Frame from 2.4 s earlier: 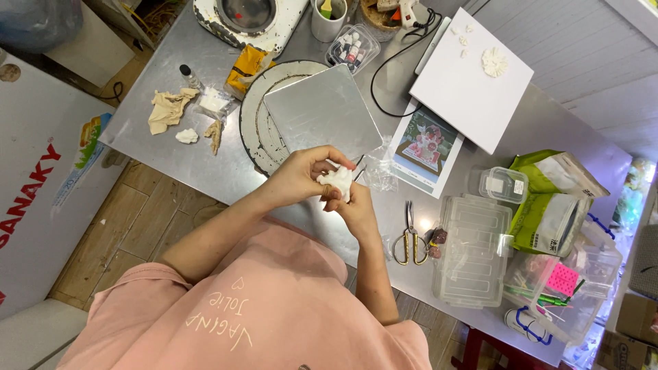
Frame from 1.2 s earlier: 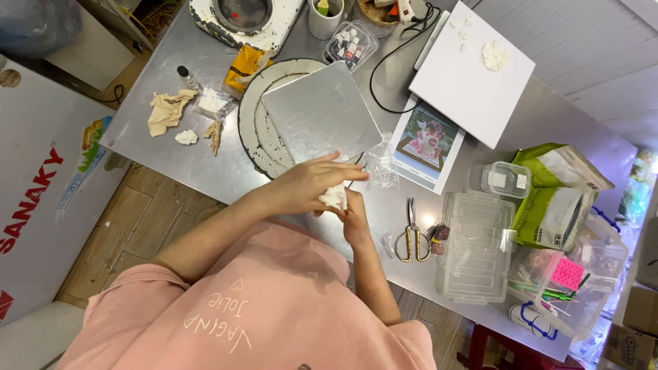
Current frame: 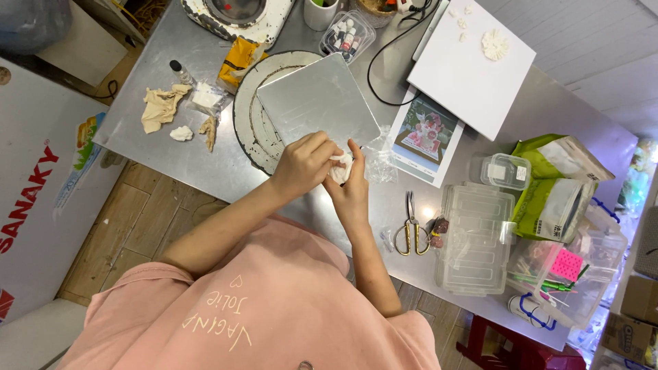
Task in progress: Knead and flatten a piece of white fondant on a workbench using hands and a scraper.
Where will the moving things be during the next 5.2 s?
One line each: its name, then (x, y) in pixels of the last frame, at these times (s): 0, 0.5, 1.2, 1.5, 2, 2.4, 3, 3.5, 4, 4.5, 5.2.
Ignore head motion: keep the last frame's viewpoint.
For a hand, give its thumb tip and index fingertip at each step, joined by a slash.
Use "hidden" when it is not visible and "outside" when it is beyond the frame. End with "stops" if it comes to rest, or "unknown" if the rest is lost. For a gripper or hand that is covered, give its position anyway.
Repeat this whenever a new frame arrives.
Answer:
white fondant lump: (341, 169) (354, 163) (340, 161) (349, 165) (342, 174) (334, 174) (335, 173) (346, 194) (339, 209) (361, 203) (349, 180)
left hand: (334, 156)/(336, 152) (344, 179)/(357, 149) (342, 167)/(329, 162) (336, 187)/(347, 151) (345, 188)/(360, 160) (333, 180)/(344, 167) (330, 148)/(330, 154) (343, 201)/(353, 159) (340, 222)/(357, 214) (343, 209)/(365, 172) (346, 171)/(348, 162)
right hand: (325, 173)/(352, 141) (374, 164)/(343, 147) (352, 164)/(328, 174) (358, 154)/(345, 161) (357, 179)/(331, 184) (320, 189)/(337, 186) (335, 185)/(345, 181) (336, 203)/(331, 172) (331, 224)/(322, 218) (369, 218)/(352, 219) (369, 183)/(332, 185)

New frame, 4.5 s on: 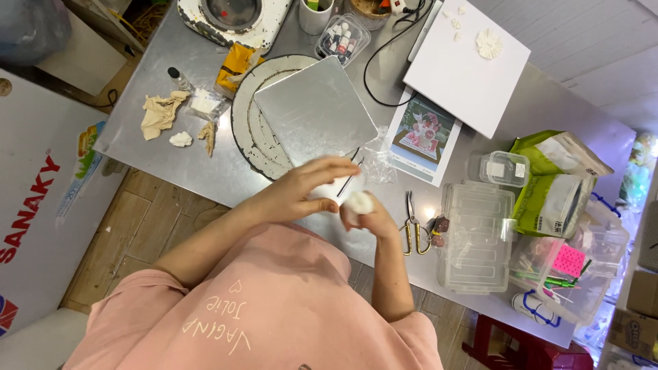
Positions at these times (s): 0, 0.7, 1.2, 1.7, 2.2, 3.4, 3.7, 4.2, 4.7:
white fondant lump: (359, 203) (346, 180) (350, 186) (346, 182) (361, 174) (340, 203) (339, 199) (343, 195) (338, 173)
left hand: (339, 208)/(360, 171) (342, 171)/(344, 162) (335, 186)/(359, 174) (339, 180)/(332, 173) (335, 185)/(349, 167) (329, 211)/(352, 177) (326, 212)/(348, 184) (352, 186)/(337, 184) (342, 191)/(339, 167)
right hand: (366, 218)/(351, 220) (366, 183)/(330, 186) (358, 192)/(328, 192) (347, 188)/(341, 192) (369, 180)/(355, 186) (329, 196)/(348, 179) (336, 201)/(377, 166) (327, 206)/(353, 153) (324, 181)/(348, 142)

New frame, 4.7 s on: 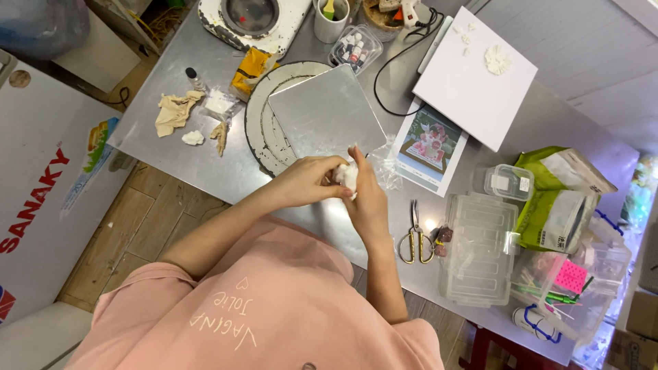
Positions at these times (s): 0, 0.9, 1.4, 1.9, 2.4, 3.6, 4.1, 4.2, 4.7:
white fondant lump: (347, 178) (351, 178) (349, 168) (352, 185) (367, 183) (324, 169) (330, 188) (332, 186) (353, 179)
left hand: (349, 195)/(347, 172) (353, 173)/(352, 180) (346, 177)/(358, 151) (352, 179)/(354, 173) (362, 210)/(372, 166) (335, 187)/(338, 159) (331, 172)/(344, 166) (330, 173)/(342, 173) (345, 183)/(344, 169)
right hand: (331, 184)/(358, 148) (355, 175)/(361, 171) (340, 182)/(380, 157) (340, 214)/(363, 142) (388, 181)/(378, 168) (306, 204)/(332, 160) (315, 206)/(334, 161) (315, 198)/(331, 161) (368, 173)/(356, 171)

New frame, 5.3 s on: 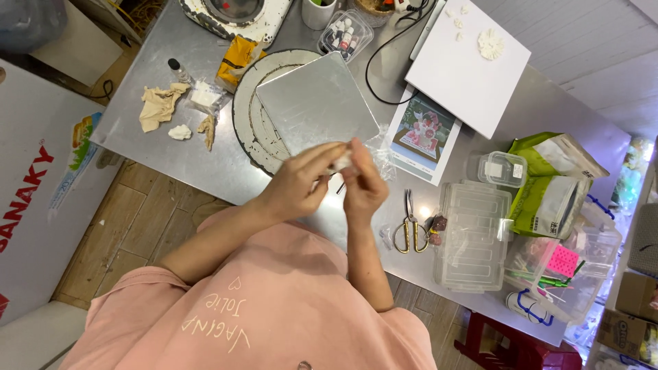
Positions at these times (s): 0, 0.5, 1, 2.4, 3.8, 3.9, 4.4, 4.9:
white fondant lump: (340, 163) (323, 156) (334, 156) (341, 178) (306, 155) (302, 154) (286, 152) (299, 147)
square silver board: (318, 109) (318, 109) (318, 109) (318, 109) (313, 122) (311, 120) (307, 127) (299, 128)
left hand: (326, 174)/(342, 145) (317, 153)/(319, 146) (324, 156)/(344, 132) (339, 183)/(349, 147) (321, 160)/(330, 149) (315, 160)/(322, 154) (289, 126)/(285, 148) (304, 139)/(315, 126)
right hand: (341, 169)/(351, 150) (332, 171)/(343, 158) (337, 161)/(347, 146) (344, 159)/(352, 133) (309, 158)/(316, 129) (307, 161)/(321, 128) (324, 170)/(335, 146) (325, 175)/(342, 148)

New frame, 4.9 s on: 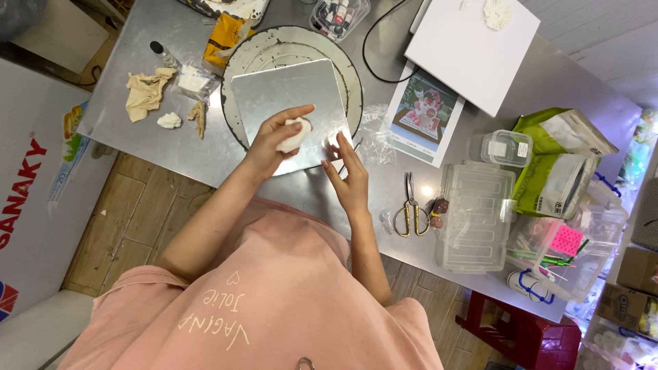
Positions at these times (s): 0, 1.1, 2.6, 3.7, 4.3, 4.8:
white fondant lump: (294, 135) (292, 132) (304, 125) (280, 136) (292, 131) hidden
square silver board: (291, 117) (281, 110) (278, 112) (281, 112) (282, 113) (274, 119)
left hand: (298, 126)/(310, 111) (304, 120)/(309, 122) (283, 104)/(308, 110) (260, 105)/(277, 135) (287, 113)/(300, 104) (333, 166)/(337, 150)
right hand: (322, 163)/(340, 133) (303, 165)/(303, 149) (310, 164)/(310, 148) (306, 170)/(310, 149) (316, 169)/(320, 150) (363, 143)/(322, 121)

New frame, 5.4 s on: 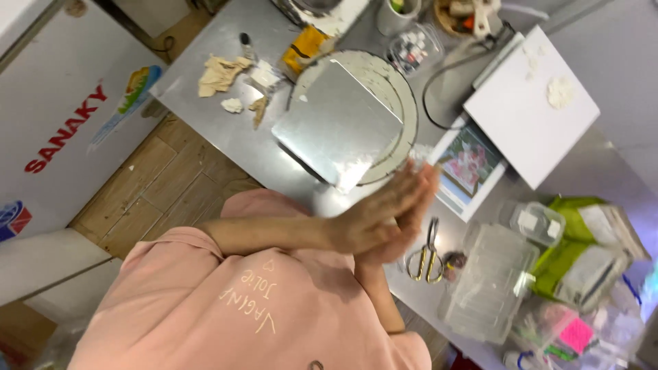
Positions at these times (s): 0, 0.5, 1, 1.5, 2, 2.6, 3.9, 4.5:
white fondant lump: hidden hidden hidden (372, 230) (382, 238) (377, 238) hidden (347, 140)
left hand: (398, 228)/(419, 175) (435, 261)/(467, 225) (404, 268)/(435, 224) (360, 273)/(427, 215) (352, 261)/(427, 186) (368, 272)/(427, 226) (385, 131)/(382, 90) (338, 153)/(345, 85)
right hand: (405, 231)/(417, 193) (438, 266)/(445, 207) (394, 263)/(430, 229) (370, 250)/(423, 231) (419, 225)/(458, 190) (405, 228)/(458, 197) (378, 159)/(386, 153) (392, 172)/(395, 149)

